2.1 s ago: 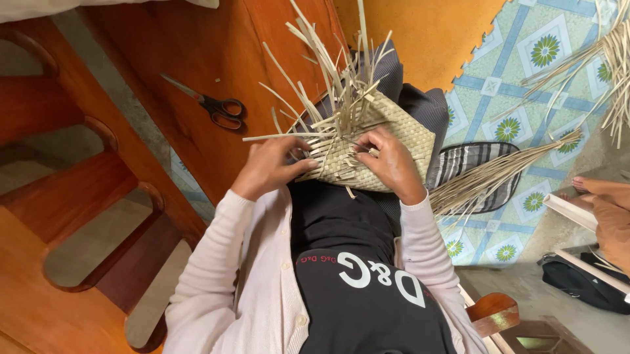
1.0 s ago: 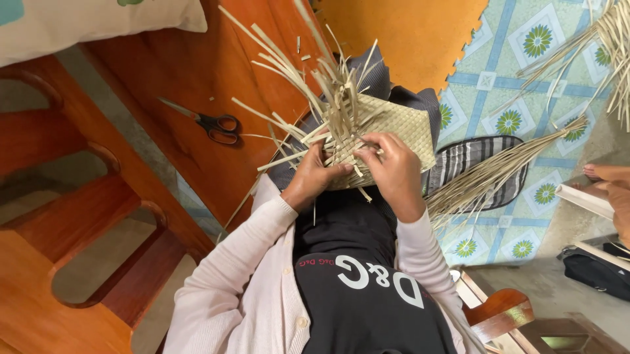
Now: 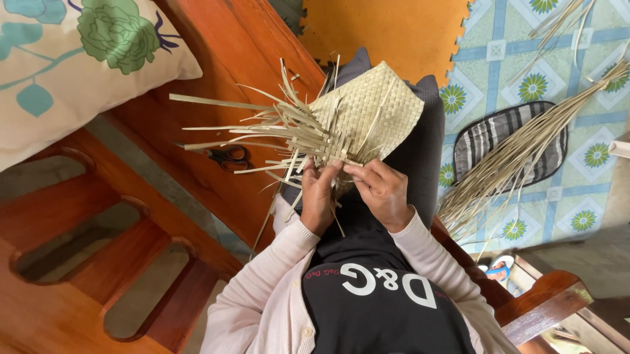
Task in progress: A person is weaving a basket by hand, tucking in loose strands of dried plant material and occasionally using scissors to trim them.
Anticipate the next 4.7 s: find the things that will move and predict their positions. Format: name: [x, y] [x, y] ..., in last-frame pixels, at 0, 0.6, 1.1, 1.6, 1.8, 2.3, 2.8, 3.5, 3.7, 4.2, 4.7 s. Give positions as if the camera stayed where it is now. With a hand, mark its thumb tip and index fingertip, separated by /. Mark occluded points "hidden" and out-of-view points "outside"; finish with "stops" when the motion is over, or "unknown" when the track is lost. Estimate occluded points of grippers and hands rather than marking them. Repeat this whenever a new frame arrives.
partly woven straw basket: [357, 123] [366, 126] [369, 123] [368, 119] [367, 119] [339, 112] [338, 113] [339, 112] stops
left hand: [337, 162]/[322, 153] [359, 168]/[332, 153] [358, 161]/[341, 152] [359, 158]/[340, 142] [359, 155]/[329, 148] [322, 149]/[310, 151] [324, 150]/[320, 150] [329, 147]/[323, 151] [328, 151]/[324, 156] [329, 148]/[324, 151] [331, 153]/[324, 161]
right hand: [354, 169]/[344, 166] [355, 175]/[363, 167] [357, 174]/[355, 156] [353, 173]/[352, 152] [354, 172]/[354, 150] [359, 172]/[352, 156] [358, 175]/[345, 158] [361, 174]/[349, 159] [361, 176]/[348, 161] [362, 178]/[348, 161] [366, 180]/[351, 161]

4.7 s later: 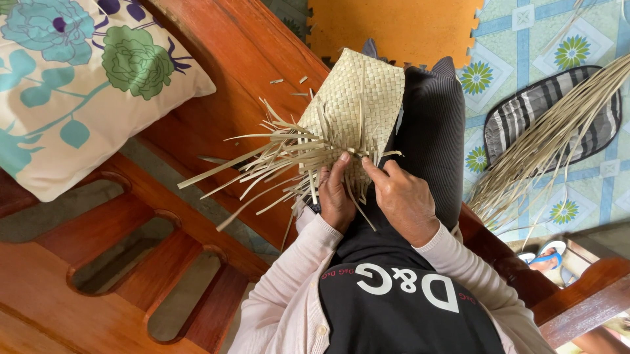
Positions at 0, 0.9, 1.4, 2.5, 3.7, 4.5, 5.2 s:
partly woven straw basket: [352, 114] [348, 113] [355, 112] [366, 162] [371, 158] stops
left hand: [343, 155]/[338, 163] [343, 150]/[338, 155] [346, 153]/[340, 155] [355, 206]/[334, 147] [357, 187]/[345, 153] [350, 171]/[352, 155] [355, 166]/[360, 157]
right hand: [382, 179]/[364, 161] [385, 182]/[369, 164] [378, 178]/[369, 164] [361, 182]/[368, 158] [375, 177]/[377, 158] [369, 179]/[374, 162] [370, 179]/[377, 160]

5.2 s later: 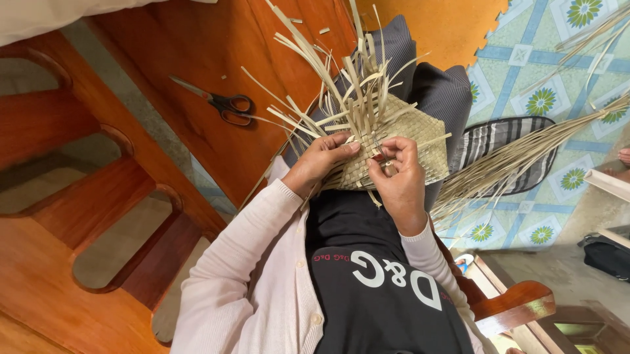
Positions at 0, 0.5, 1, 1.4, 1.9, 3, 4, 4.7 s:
partly woven straw basket: [384, 143] [384, 141] [406, 100] [403, 98] [389, 91] [397, 92] [398, 95] [388, 53]
small thin metal weaving tool: [380, 152] [379, 152] [378, 119] [413, 139] [376, 167] [372, 158] [377, 158] [399, 149]
left hand: [362, 143]/[365, 136] [362, 146]/[364, 137] [377, 134]/[372, 118] [363, 123]/[360, 117] [352, 129]/[346, 119] [366, 139]/[349, 147] [371, 141]/[358, 141] [351, 89]/[326, 68]
right hand: [372, 162]/[387, 145] [373, 163]/[388, 144] [382, 129]/[389, 110] [409, 150]/[410, 139] [376, 179]/[374, 168] [370, 169]/[368, 168] [377, 167]/[374, 166] [409, 145]/[407, 144]

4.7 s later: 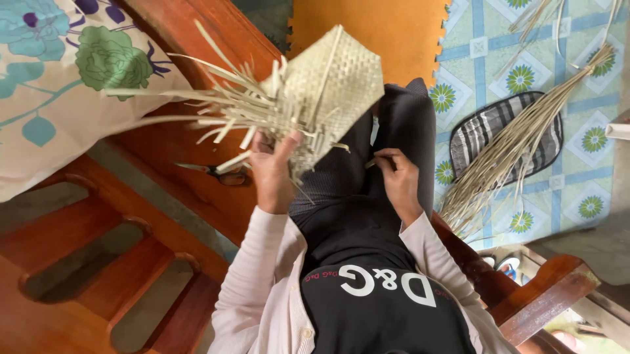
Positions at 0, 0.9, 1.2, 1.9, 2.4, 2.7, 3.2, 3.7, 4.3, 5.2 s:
partly woven straw basket: [320, 91] [292, 139] [318, 144] [342, 157] [340, 157] [343, 153] [337, 152] stops
left hand: [299, 127]/[278, 118] [271, 158]/[245, 126] [296, 163]/[278, 136] [319, 179]/[310, 161] [326, 165]/[320, 170] [320, 161]/[317, 172] [323, 162]/[314, 165] [320, 164]/[313, 165] [325, 162]/[318, 163] [316, 167]/[314, 167]
right hand: [378, 156]/[376, 156] [251, 192]/[257, 191] [291, 252]/[302, 249] [328, 158]/[333, 145] [323, 161]/[322, 150] [328, 167]/[324, 163] [319, 160]/[312, 156] [322, 175]/[320, 170] [327, 168]/[317, 167] [326, 176]/[319, 171]

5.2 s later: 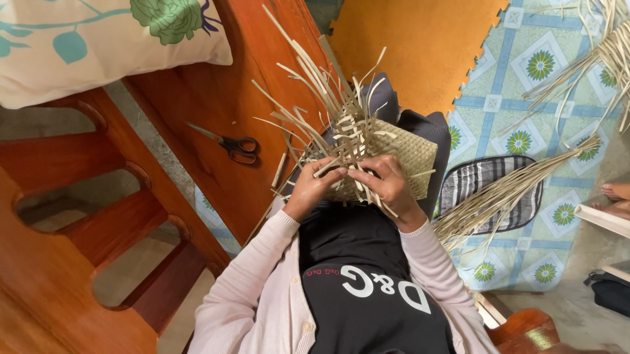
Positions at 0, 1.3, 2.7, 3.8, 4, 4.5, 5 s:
left hand: [351, 168]/[348, 168] [353, 171]/[350, 164] [352, 175]/[347, 162] [339, 180]/[340, 176] [339, 181]/[340, 176] [302, 169]/[302, 153] [345, 173]/[333, 180]
right hand: [358, 180]/[351, 173] [351, 164]/[358, 153] [364, 172]/[354, 166] [357, 176]/[350, 175] [358, 176]/[347, 173] [355, 182]/[344, 181] [360, 195]/[346, 190]

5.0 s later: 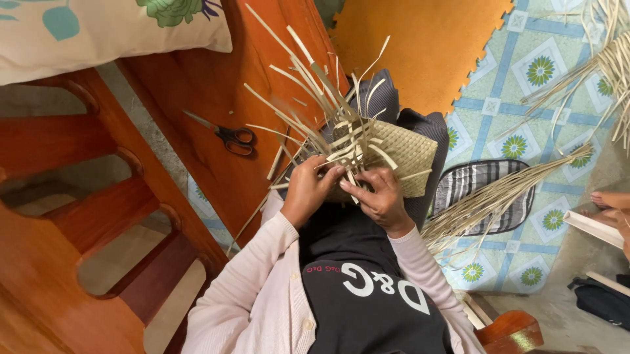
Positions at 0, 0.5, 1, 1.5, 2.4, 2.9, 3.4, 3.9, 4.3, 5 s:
left hand: [343, 168]/[330, 174] [345, 170]/[339, 174] [338, 170]/[332, 170] [341, 174]/[336, 176] [340, 168]/[335, 172] [337, 168]/[333, 171] [341, 168]/[337, 169] [340, 172]/[337, 175] [337, 180]/[334, 179] [341, 171]/[334, 179]
right hand: [357, 191]/[343, 185] [365, 187]/[350, 182] [359, 169]/[351, 164] [353, 171]/[361, 177] [359, 186]/[342, 166] [345, 161]/[346, 161] [345, 166]/[346, 164] [362, 184]/[355, 167] [348, 174]/[347, 171] [352, 177]/[350, 174]

